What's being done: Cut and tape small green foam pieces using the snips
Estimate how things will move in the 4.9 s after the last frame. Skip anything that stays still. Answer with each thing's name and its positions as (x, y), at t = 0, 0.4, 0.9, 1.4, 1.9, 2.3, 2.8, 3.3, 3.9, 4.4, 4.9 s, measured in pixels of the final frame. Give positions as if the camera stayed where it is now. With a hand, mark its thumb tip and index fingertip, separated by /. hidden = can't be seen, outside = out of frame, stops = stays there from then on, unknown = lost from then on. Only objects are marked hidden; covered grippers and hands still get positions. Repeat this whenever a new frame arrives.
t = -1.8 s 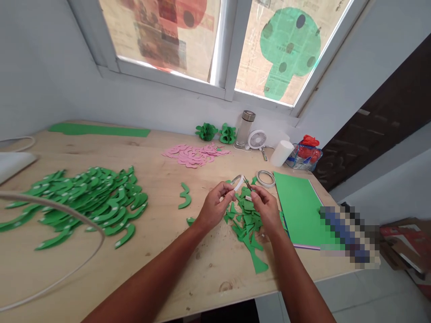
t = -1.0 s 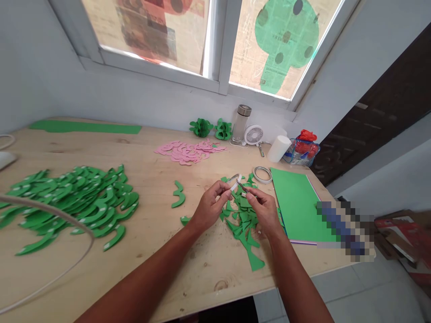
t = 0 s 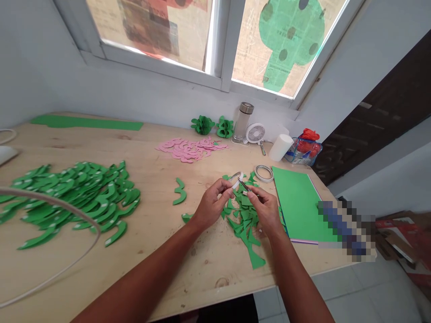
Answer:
thin white tape roll: (233, 183) (230, 185) (228, 186) (230, 188) (231, 191) (232, 194) (232, 195) (231, 197) (231, 196) stops
left hand: (233, 190)/(233, 193) (233, 190)/(235, 183) (231, 190)/(235, 187) (232, 189)/(235, 188) (233, 190)/(235, 190) (235, 190)/(236, 192) (234, 190)/(236, 193) (235, 190)/(236, 192) (234, 190)/(235, 192) (232, 187)/(232, 187) (232, 187)/(232, 187)

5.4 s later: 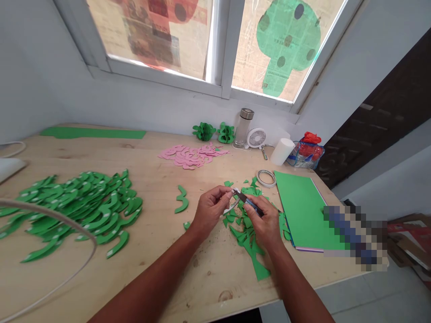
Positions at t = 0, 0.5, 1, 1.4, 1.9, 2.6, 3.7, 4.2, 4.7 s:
left hand: (234, 194)/(235, 195) (235, 194)/(236, 196) (234, 194)/(235, 194) (236, 196)/(237, 197) (236, 196)/(237, 197) (236, 195)/(236, 195) (242, 204)/(246, 199) (245, 209)/(249, 199) (240, 204)/(243, 203)
right hand: (246, 205)/(242, 198) (247, 206)/(244, 197) (248, 205)/(247, 195) (245, 207)/(243, 196) (245, 208)/(242, 197) (246, 207)/(242, 197) (246, 206)/(248, 198) (247, 206)/(249, 206) (243, 210)/(250, 198)

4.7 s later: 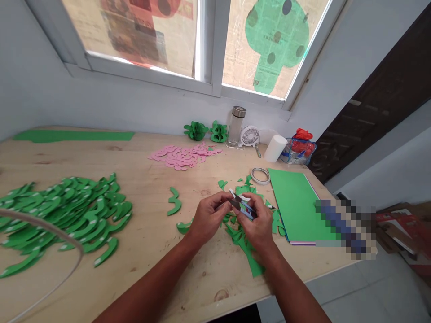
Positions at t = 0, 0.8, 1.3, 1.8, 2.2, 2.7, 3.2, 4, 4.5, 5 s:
blue-handled thread snips: (242, 205) (247, 202) (246, 203) (245, 202) (246, 202) (259, 194) (261, 195) (232, 210) (229, 211) (228, 210)
thin white tape roll: (227, 205) (228, 207) (231, 207) (231, 207) (231, 207) (220, 194) (223, 176) (225, 182) stops
left hand: (233, 203)/(236, 202) (231, 199)/(232, 200) (234, 203)/(234, 204) (234, 203)/(234, 206) (235, 202)/(234, 206) (227, 195)/(229, 191) (232, 182)/(235, 167) (214, 205)/(215, 202) (218, 202)/(217, 204) (218, 202)/(216, 205)
right hand: (236, 209)/(243, 197) (241, 205)/(240, 206) (240, 206)/(239, 208) (239, 206)/(238, 208) (240, 206)/(240, 209) (253, 198)/(253, 199) (256, 197)/(255, 199) (229, 213)/(237, 209) (226, 214)/(235, 208) (225, 214)/(235, 209)

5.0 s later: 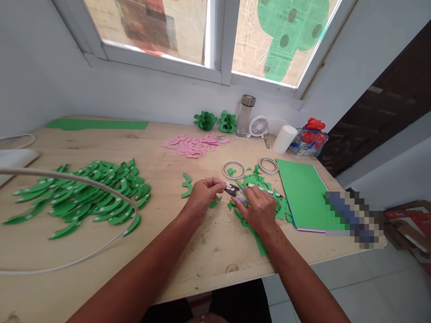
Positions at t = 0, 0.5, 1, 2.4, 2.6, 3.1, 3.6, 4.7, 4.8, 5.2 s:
blue-handled thread snips: (237, 194) (236, 194) (236, 195) (263, 192) (263, 193) (263, 201) stops
left hand: (228, 186)/(226, 189) (226, 187)/(224, 191) (226, 187)/(224, 191) (218, 196)/(215, 199) (217, 197)/(215, 198) (217, 206)/(216, 210) (217, 218)/(214, 224) (197, 207)/(199, 210) (197, 205)/(199, 208) (202, 209)/(203, 209)
right hand: (234, 198)/(243, 194) (233, 199)/(242, 194) (234, 199)/(241, 194) (259, 196)/(267, 198) (260, 197)/(268, 198) (238, 211)/(233, 206) (226, 222)/(218, 221) (233, 218)/(232, 212) (227, 220)/(225, 213) (210, 220)/(207, 212)

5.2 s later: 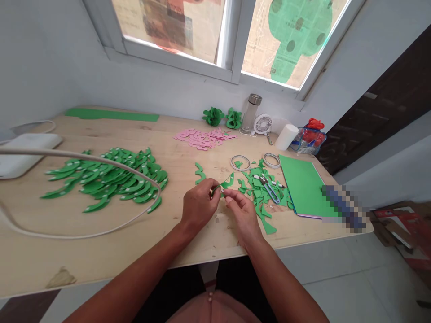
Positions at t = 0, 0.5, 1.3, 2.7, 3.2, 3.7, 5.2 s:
green double-curved foam piece: (225, 185) (226, 186) (224, 187) (231, 187) (232, 186) (230, 188) (230, 199)
left hand: (218, 190)/(218, 191) (228, 196)/(224, 198) (232, 195)/(225, 196) (235, 197)/(232, 195) (234, 196)/(233, 196) (232, 197)/(230, 195) (225, 205)/(225, 205)
right hand: (227, 198)/(223, 192) (236, 194)/(230, 193) (237, 192)/(235, 193) (236, 193)/(233, 196) (237, 194)/(234, 197) (236, 197)/(230, 199) (234, 199)/(232, 202)

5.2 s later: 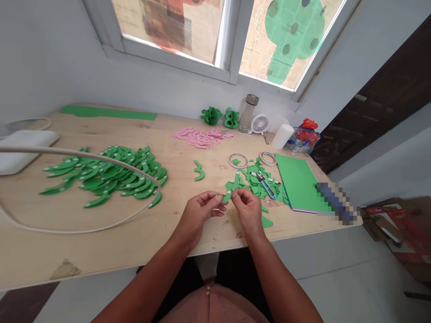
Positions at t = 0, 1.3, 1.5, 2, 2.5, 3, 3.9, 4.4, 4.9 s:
green double-curved foam piece: (230, 190) (211, 220) (202, 216) hidden hidden hidden hidden hidden hidden
green double-curved foam piece: (199, 170) (199, 170) (199, 170) (199, 170) (199, 170) (200, 173) (214, 189) stops
left hand: (224, 198)/(224, 199) (204, 221)/(206, 228) (191, 215)/(193, 220) (124, 178)/(126, 179) (197, 180)/(197, 176) (199, 186)/(199, 184) (217, 196)/(215, 189) (220, 195)/(218, 192) (219, 191)/(218, 191)
right hand: (233, 193)/(230, 197) (219, 210)/(220, 218) (213, 208)/(210, 214) (212, 214)/(207, 213) (212, 214)/(206, 213) (213, 211)/(208, 211) (216, 200)/(213, 209) (215, 199)/(215, 212) (241, 193)/(237, 192)

